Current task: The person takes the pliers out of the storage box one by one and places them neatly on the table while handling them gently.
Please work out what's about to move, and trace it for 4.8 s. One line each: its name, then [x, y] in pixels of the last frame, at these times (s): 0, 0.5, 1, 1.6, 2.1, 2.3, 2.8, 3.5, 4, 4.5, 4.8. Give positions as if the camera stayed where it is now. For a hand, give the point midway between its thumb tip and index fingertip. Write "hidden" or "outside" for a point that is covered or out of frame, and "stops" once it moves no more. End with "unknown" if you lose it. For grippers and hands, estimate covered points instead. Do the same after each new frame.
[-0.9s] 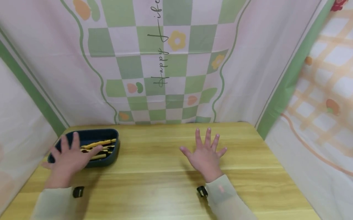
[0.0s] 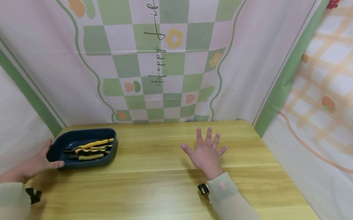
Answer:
dark blue storage box: [82, 148] [83, 147] [83, 147] [83, 147] [87, 146] [89, 147] [94, 150] [109, 150] [122, 152] [129, 152] [129, 152]
left hand: [64, 149] [65, 151] [65, 150] [66, 151] [71, 152] [74, 153] [82, 155] [96, 157] [109, 159] [115, 157] [114, 157]

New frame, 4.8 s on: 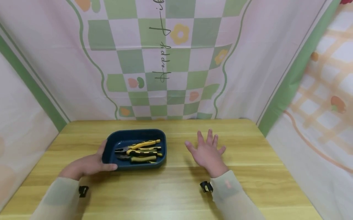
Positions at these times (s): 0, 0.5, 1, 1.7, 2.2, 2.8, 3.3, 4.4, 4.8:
dark blue storage box: [135, 149] [137, 149] [144, 150] stops
left hand: [118, 152] [122, 151] [127, 152] stops
right hand: [200, 136] [198, 139] [197, 139] [198, 130] [195, 118] [178, 116] [158, 127] [157, 144] [160, 150]

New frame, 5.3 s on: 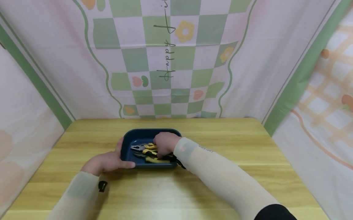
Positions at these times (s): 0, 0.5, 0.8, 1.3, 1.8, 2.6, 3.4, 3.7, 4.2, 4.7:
large black and yellow pliers: [154, 150] [153, 150] [154, 150] [156, 147] [157, 142] [163, 135] [186, 131] [196, 135] [205, 143] [213, 149]
right hand: [165, 153] [167, 153] [166, 155] [170, 150] [167, 145] [173, 140] [195, 137] [204, 140] [213, 149] [223, 151]

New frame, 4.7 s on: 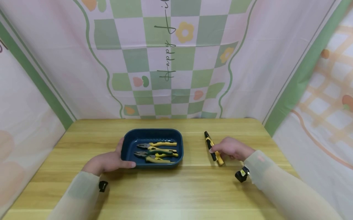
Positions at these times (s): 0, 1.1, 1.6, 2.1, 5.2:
large black and yellow pliers: [213, 149] [215, 154] [217, 154] [234, 155] hidden
right hand: [224, 151] [216, 152] [222, 160] [238, 160] unknown

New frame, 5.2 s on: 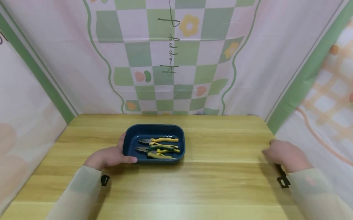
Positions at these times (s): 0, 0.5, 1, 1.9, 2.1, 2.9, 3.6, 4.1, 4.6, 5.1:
green and olive-yellow pliers: [157, 152] [157, 152] [157, 152] [157, 152] [157, 152] [157, 152] [157, 152] [157, 149] [163, 141] [162, 141]

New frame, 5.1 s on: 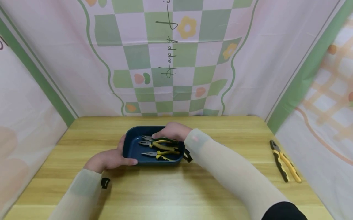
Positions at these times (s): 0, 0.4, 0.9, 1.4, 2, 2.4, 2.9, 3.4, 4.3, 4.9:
green and olive-yellow pliers: [162, 143] [161, 143] [162, 142] [161, 142] [160, 142] [162, 141] [161, 137] [161, 134] [179, 123] [190, 126]
right hand: [166, 137] [164, 136] [166, 146] [168, 147] [168, 146] [168, 145] [170, 140] [166, 133] [185, 123] [195, 127]

